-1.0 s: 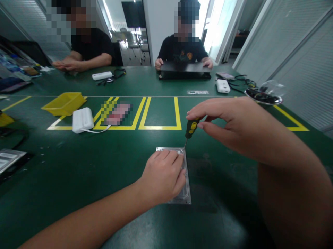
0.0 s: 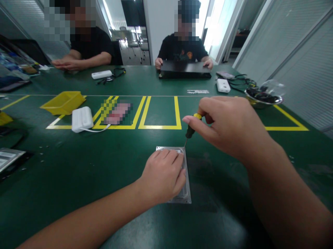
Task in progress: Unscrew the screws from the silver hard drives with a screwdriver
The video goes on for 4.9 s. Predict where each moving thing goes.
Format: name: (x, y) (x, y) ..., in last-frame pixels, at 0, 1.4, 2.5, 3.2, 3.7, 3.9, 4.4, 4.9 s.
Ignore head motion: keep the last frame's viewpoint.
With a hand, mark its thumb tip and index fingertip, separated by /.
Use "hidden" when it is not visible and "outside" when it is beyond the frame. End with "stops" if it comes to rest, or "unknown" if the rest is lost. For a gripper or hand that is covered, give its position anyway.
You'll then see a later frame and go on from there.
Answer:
right hand: (186, 119)/(199, 119) (209, 119)/(194, 125) (199, 121)/(191, 116) (210, 120)/(191, 122) (209, 119)/(187, 121) (206, 119)/(185, 120) (195, 123)/(192, 121) (190, 117)/(191, 119)

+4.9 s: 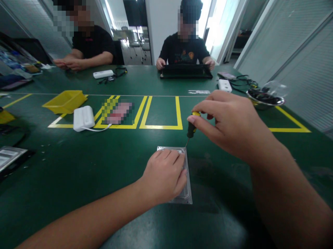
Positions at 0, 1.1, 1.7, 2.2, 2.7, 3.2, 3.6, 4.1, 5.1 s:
right hand: (192, 117)/(193, 120) (204, 121)/(192, 121) (208, 120)/(191, 123) (202, 120)/(191, 116) (208, 120)/(189, 122) (208, 120)/(190, 125) (208, 120)/(188, 122) (199, 121)/(193, 124) (208, 119)/(189, 122)

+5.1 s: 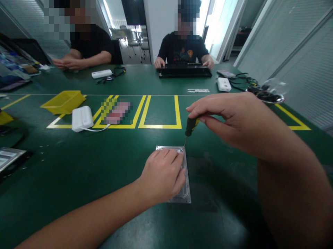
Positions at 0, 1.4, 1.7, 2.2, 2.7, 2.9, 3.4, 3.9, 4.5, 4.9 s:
left hand: (184, 170)/(184, 158) (185, 170)/(184, 158) (185, 170)/(184, 158) (185, 171)/(184, 158) (185, 170)/(184, 158) (184, 171)/(184, 158) (194, 182)/(187, 164) (199, 217)/(191, 169) (197, 216)/(191, 169) (190, 219)/(191, 172)
right hand: (207, 117)/(188, 121) (193, 116)/(186, 112) (206, 117)/(186, 116) (211, 119)/(190, 123) (198, 120)/(190, 117) (189, 119)/(194, 118) (189, 118)/(195, 118) (195, 120)/(188, 115) (198, 125)/(187, 117) (192, 122)/(188, 115)

